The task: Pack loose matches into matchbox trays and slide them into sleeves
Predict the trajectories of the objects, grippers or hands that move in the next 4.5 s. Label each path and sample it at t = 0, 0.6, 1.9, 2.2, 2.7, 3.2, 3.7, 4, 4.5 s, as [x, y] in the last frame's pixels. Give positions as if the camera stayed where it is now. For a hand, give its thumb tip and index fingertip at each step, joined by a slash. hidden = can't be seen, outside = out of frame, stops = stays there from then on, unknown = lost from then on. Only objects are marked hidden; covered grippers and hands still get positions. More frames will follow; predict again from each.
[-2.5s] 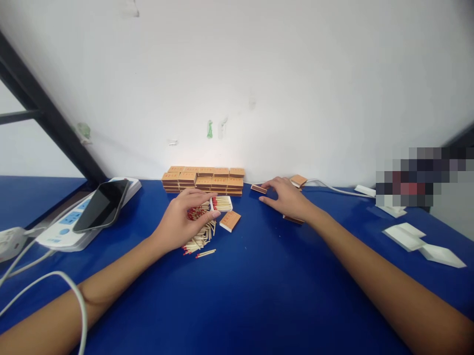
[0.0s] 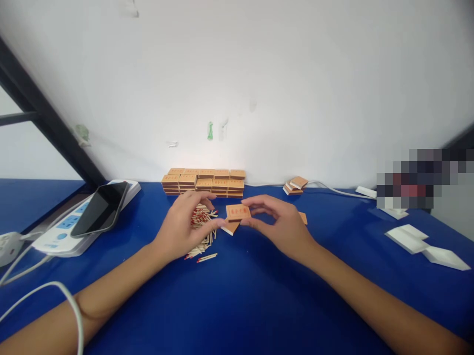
orange matchbox sleeve: [238, 212] [201, 178] [205, 178] stops
white matchbox tray: [393, 204] [393, 204] [393, 204] [392, 203] [368, 171] [226, 215] [219, 204] [224, 213] [236, 223]
small bunch of red-tipped matches: [207, 257] [207, 257] [207, 257] [207, 257] [207, 257] [207, 257] [208, 260] [238, 223] [234, 227]
left hand: [226, 223]/[216, 199] [194, 190]/[191, 188] [207, 202]/[208, 197] [207, 203]/[209, 198] [216, 211]/[215, 203] [223, 226]/[225, 208] [212, 211]/[216, 196] [218, 221]/[224, 205] [226, 231]/[235, 214]
right hand: [240, 220]/[241, 205] [209, 182]/[211, 181] [384, 205]/[399, 205] [383, 205]/[390, 208] [358, 182]/[362, 184] [236, 217]/[236, 221] [215, 259]/[219, 262] [242, 222]/[246, 226] [242, 224]/[243, 226]

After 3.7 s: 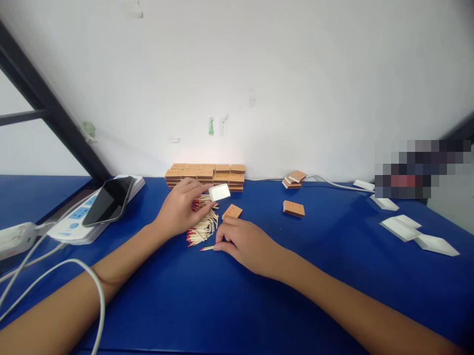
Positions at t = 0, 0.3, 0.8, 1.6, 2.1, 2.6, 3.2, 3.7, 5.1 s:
white matchbox tray: [219, 192] [225, 201] [235, 209] [215, 187] [224, 197] [226, 202] [234, 209] [234, 213] [225, 197]
small bunch of red-tipped matches: [210, 248] [237, 212] [234, 216] hidden hidden hidden hidden hidden hidden
small bunch of red-tipped matches: hidden hidden hidden [205, 244] [244, 226] [245, 226] [238, 211] [235, 219] hidden
left hand: [213, 201]/[217, 187] [219, 210]/[224, 195] [227, 218]/[235, 203] [212, 197]/[211, 184] [219, 207]/[220, 192] [222, 212]/[224, 197] [227, 219]/[233, 203] [230, 224]/[236, 207] [221, 207]/[224, 193]
right hand: [216, 245]/[220, 248] [241, 211]/[246, 215] [241, 211]/[242, 215] [216, 238]/[220, 241] [248, 227]/[252, 228] [251, 222]/[254, 228] [246, 209]/[247, 214] [244, 214]/[244, 219] [216, 238]/[220, 244]

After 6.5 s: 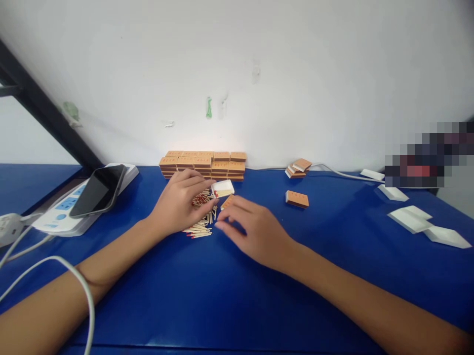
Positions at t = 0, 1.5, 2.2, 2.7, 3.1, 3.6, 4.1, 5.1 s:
white matchbox tray: [223, 188] [229, 198] [230, 198] [230, 200] [230, 201] [219, 186] [218, 186] [221, 191]
small bunch of red-tipped matches: hidden hidden hidden hidden hidden hidden [213, 236] [230, 241]
left hand: [218, 200]/[219, 184] [222, 207]/[226, 192] [222, 208]/[227, 192] [222, 210]/[227, 193] [223, 209]/[228, 193] [215, 196]/[218, 181] [214, 198]/[217, 182] [215, 203]/[218, 189]
right hand: [220, 221]/[220, 223] [240, 194]/[241, 198] [243, 192]/[243, 197] [242, 193]/[242, 199] [241, 194]/[242, 198] [211, 227]/[213, 225] [221, 232]/[224, 235] [235, 238]/[232, 242]

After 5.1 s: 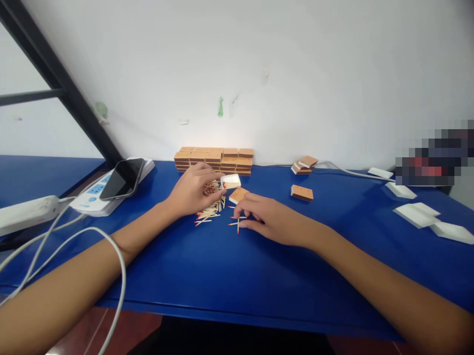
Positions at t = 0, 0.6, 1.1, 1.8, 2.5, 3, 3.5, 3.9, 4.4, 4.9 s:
white matchbox tray: [230, 181] [233, 183] [241, 193] [232, 183] [241, 194] [226, 176] [227, 180] [226, 181] [237, 191] [231, 182]
small bunch of red-tipped matches: [238, 225] [236, 224] [241, 192] hidden hidden hidden hidden hidden hidden hidden
red-tipped matches: hidden [237, 214] [237, 214] [234, 211] [241, 191] hidden hidden hidden hidden hidden
small bunch of red-tipped matches: hidden hidden hidden hidden hidden hidden [211, 217] [234, 192] [238, 190] hidden
left hand: [225, 191]/[228, 179] [229, 192]/[232, 179] [235, 202]/[239, 187] [228, 192]/[228, 179] [234, 202]/[239, 186] [222, 185]/[224, 174] [223, 187]/[224, 176] [223, 190]/[224, 178] [235, 201]/[236, 188] [228, 192]/[229, 180]
right hand: [242, 222]/[240, 226] [242, 220]/[245, 225] [250, 189]/[248, 193] [242, 211]/[242, 210] [249, 190]/[249, 193] [218, 221]/[217, 220] [222, 216]/[223, 221] [243, 192]/[245, 198] [246, 188]/[247, 191] [241, 197]/[241, 199]

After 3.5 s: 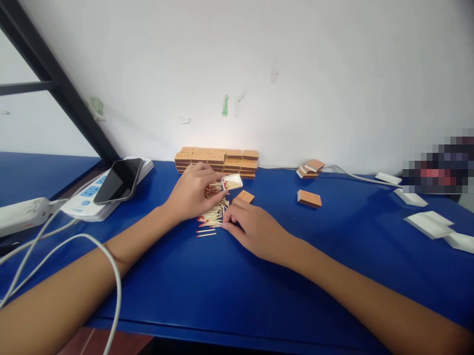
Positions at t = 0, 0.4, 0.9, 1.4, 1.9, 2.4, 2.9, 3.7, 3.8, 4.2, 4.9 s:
white matchbox tray: [232, 182] [231, 183] [243, 196] [237, 185] stops
small bunch of red-tipped matches: [215, 223] [240, 196] [245, 194] hidden hidden hidden hidden hidden hidden hidden hidden
small bunch of red-tipped matches: hidden hidden hidden hidden [213, 224] [212, 226] [241, 192] hidden hidden hidden hidden
left hand: [228, 191]/[229, 178] [228, 193]/[229, 181] [241, 206]/[243, 192] [234, 196]/[235, 183] [231, 194]/[232, 182] [230, 193]/[231, 181] [235, 200]/[235, 184] stops
right hand: [226, 222]/[228, 228] [251, 197]/[252, 203] [254, 192]/[254, 196] [249, 202]/[248, 204] [226, 227]/[224, 230] [222, 228]/[222, 232] [252, 190]/[252, 194] [224, 231]/[224, 229] [219, 236]/[219, 232] [225, 224]/[227, 231] [234, 212]/[238, 214]

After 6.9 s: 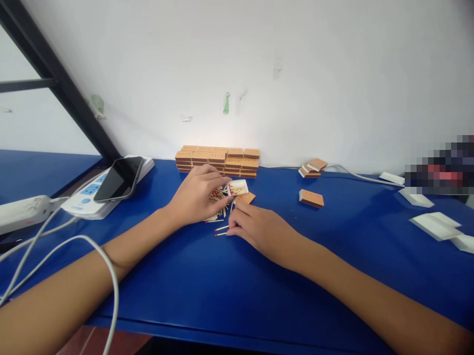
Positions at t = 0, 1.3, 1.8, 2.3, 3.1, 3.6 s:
white matchbox tray: [238, 187] [239, 188] [244, 196] [238, 185] [237, 185] [237, 189]
small bunch of red-tipped matches: [222, 232] [223, 231] [245, 196] hidden hidden hidden
small bunch of red-tipped matches: hidden hidden hidden hidden [214, 225] [240, 195]
left hand: [234, 198]/[234, 184] [233, 198]/[235, 184] [239, 205]/[243, 189] [234, 196]/[235, 183] stops
right hand: [227, 231]/[234, 229] [232, 227]/[234, 231] [251, 191]/[252, 196] [234, 218]/[247, 218] [223, 222]/[225, 223] [247, 195]/[249, 199]

